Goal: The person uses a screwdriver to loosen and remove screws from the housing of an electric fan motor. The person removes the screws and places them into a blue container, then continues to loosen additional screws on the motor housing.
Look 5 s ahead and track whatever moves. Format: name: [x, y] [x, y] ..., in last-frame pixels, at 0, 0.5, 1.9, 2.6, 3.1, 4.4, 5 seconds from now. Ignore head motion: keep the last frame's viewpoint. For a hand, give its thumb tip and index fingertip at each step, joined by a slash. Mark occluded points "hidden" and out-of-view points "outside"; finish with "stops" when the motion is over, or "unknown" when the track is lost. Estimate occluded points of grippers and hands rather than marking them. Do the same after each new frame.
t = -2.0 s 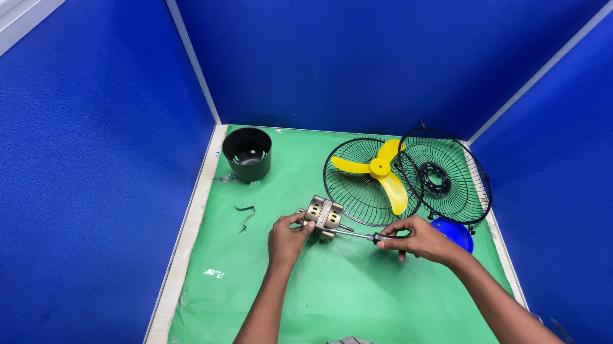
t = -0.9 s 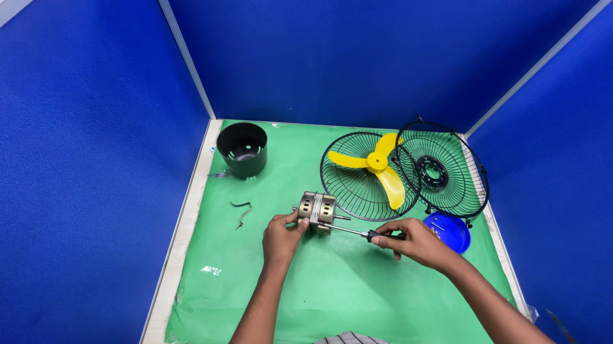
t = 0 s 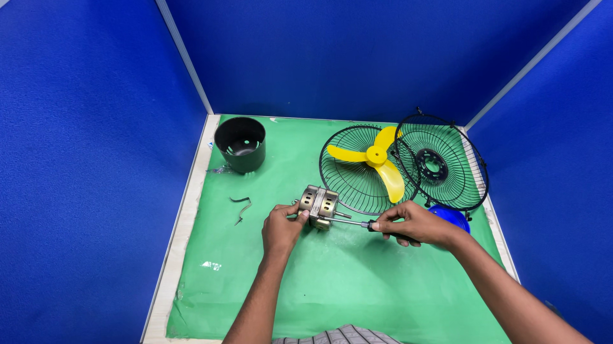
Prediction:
metal fan motor: [318, 206] [318, 205] [327, 205] [327, 205] [328, 205] [317, 223] [317, 225]
black-handled screwdriver: [370, 226] [370, 228] [443, 207] [453, 223] [453, 212] [447, 210] [371, 222]
left hand: [307, 213]/[299, 205] [307, 213]/[300, 205] [340, 216]/[321, 182] [341, 216]/[320, 182] [342, 216]/[322, 183] [339, 249]/[308, 207] [333, 249]/[308, 207]
right hand: [374, 229]/[378, 239] [374, 230]/[382, 243] [441, 215]/[446, 208] [439, 234]/[449, 230] [444, 223]/[458, 216] [425, 209]/[422, 194] [364, 235]/[363, 230]

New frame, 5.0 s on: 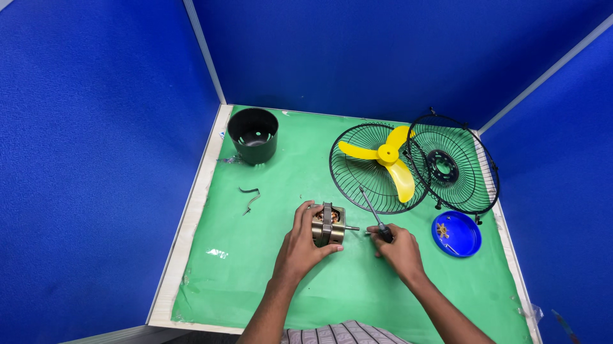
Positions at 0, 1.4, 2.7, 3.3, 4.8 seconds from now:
metal fan motor: [327, 225] [320, 217] stops
black-handled screwdriver: [380, 225] [384, 211] [341, 227] stops
long silver screw: [368, 234] hidden [356, 206] [331, 224] [324, 227]
left hand: [342, 249]/[318, 205] [334, 241]/[306, 196] [335, 238]/[305, 194] [317, 231]/[308, 218] [318, 228]/[312, 231]
right hand: [373, 237]/[371, 232] [376, 219]/[377, 214] [368, 221]/[367, 212] [339, 229]/[338, 226] [337, 233]/[333, 229]

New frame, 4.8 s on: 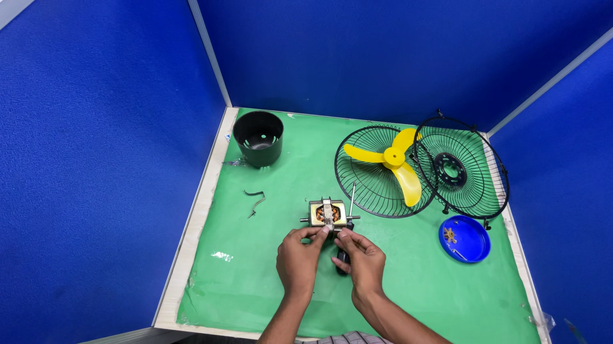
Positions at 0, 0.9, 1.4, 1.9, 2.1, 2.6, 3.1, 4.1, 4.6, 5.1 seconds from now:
small metal nut: hidden hidden hidden hidden hidden [458, 250] [414, 211] [334, 233] [307, 227] [310, 226]
left hand: [325, 230]/[319, 234] [319, 232]/[311, 237] [322, 232]/[317, 236] [320, 233]/[316, 236] [320, 233]/[317, 237] [318, 233]/[314, 237] [318, 234]/[312, 239] [330, 233]/[334, 236] [304, 228]/[302, 227] [309, 229]/[304, 228]
right hand: [344, 236]/[340, 232] [340, 241]/[333, 232] [473, 236]/[478, 234] [457, 251]/[462, 245] [456, 252]/[461, 248] [457, 254]/[464, 249] [416, 217]/[418, 211] [339, 242]/[338, 231] [348, 237]/[348, 226] [345, 232]/[348, 229]

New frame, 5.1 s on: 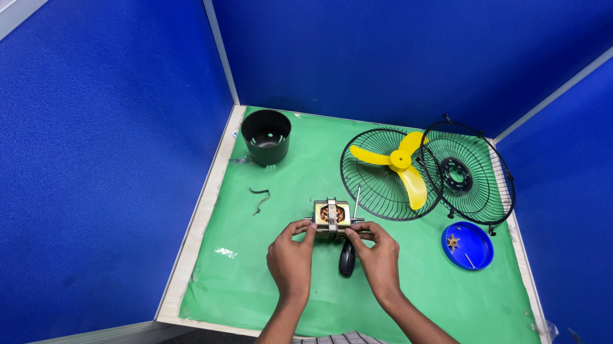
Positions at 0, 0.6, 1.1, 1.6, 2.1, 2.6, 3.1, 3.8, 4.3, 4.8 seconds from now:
right hand: [349, 232]/[352, 229] [342, 229]/[350, 226] [342, 237]/[343, 229] [343, 240]/[342, 231] [344, 240]/[341, 231] [340, 240]/[339, 231] stops

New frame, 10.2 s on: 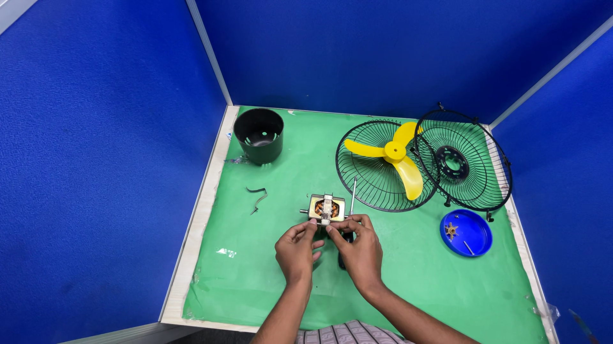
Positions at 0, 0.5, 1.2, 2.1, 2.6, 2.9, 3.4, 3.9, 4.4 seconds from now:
left hand: [312, 222]/[313, 225] [314, 224]/[311, 226] [316, 228]/[307, 225] [320, 232]/[306, 225] [316, 222]/[306, 217] [319, 234]/[306, 214] [315, 224]/[307, 213] [316, 226]/[306, 213] [329, 230]/[298, 222]
right hand: [330, 229]/[335, 229] [330, 230]/[335, 229] [330, 230]/[335, 229] [330, 230]/[335, 230] [331, 230]/[336, 230] [331, 230]/[336, 229] [331, 229]/[336, 229] [330, 229]/[335, 229] [360, 225]/[365, 220]

